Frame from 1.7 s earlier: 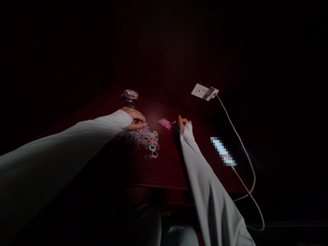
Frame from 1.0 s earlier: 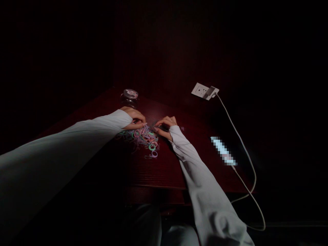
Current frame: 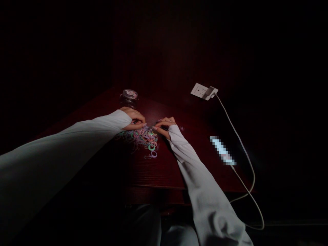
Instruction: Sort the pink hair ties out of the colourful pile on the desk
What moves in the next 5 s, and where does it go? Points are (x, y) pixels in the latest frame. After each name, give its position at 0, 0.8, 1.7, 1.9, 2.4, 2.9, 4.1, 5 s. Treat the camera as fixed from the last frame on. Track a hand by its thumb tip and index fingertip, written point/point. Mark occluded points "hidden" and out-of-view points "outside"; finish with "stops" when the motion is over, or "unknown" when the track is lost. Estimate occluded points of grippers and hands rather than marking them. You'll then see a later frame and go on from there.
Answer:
small purple hair tie: (153, 128) (151, 126) (151, 125) (151, 124) (152, 123) (153, 122) (151, 123) (187, 127)
right hand: (150, 127)/(152, 128) (150, 124)/(151, 126) (150, 123)/(151, 125) (151, 123)/(151, 125) (153, 121)/(154, 124) (154, 120)/(155, 123) (150, 122)/(151, 125) (188, 125)/(189, 129)

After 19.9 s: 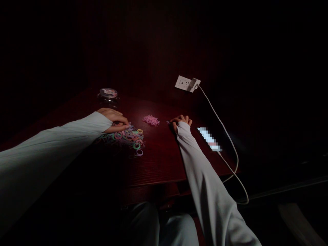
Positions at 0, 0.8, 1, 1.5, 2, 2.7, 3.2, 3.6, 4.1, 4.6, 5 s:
small purple hair tie: hidden hidden hidden hidden hidden hidden hidden hidden (131, 125) (134, 124) (177, 119)
right hand: (173, 122)/(169, 122) (173, 121)/(169, 121) (172, 122)/(168, 121) (172, 122)/(168, 121) (172, 122)/(168, 121) (173, 122)/(169, 122) (173, 121)/(169, 121) (171, 117)/(166, 116) (129, 123)/(130, 121) (136, 120)/(136, 122) (176, 115)/(177, 118)

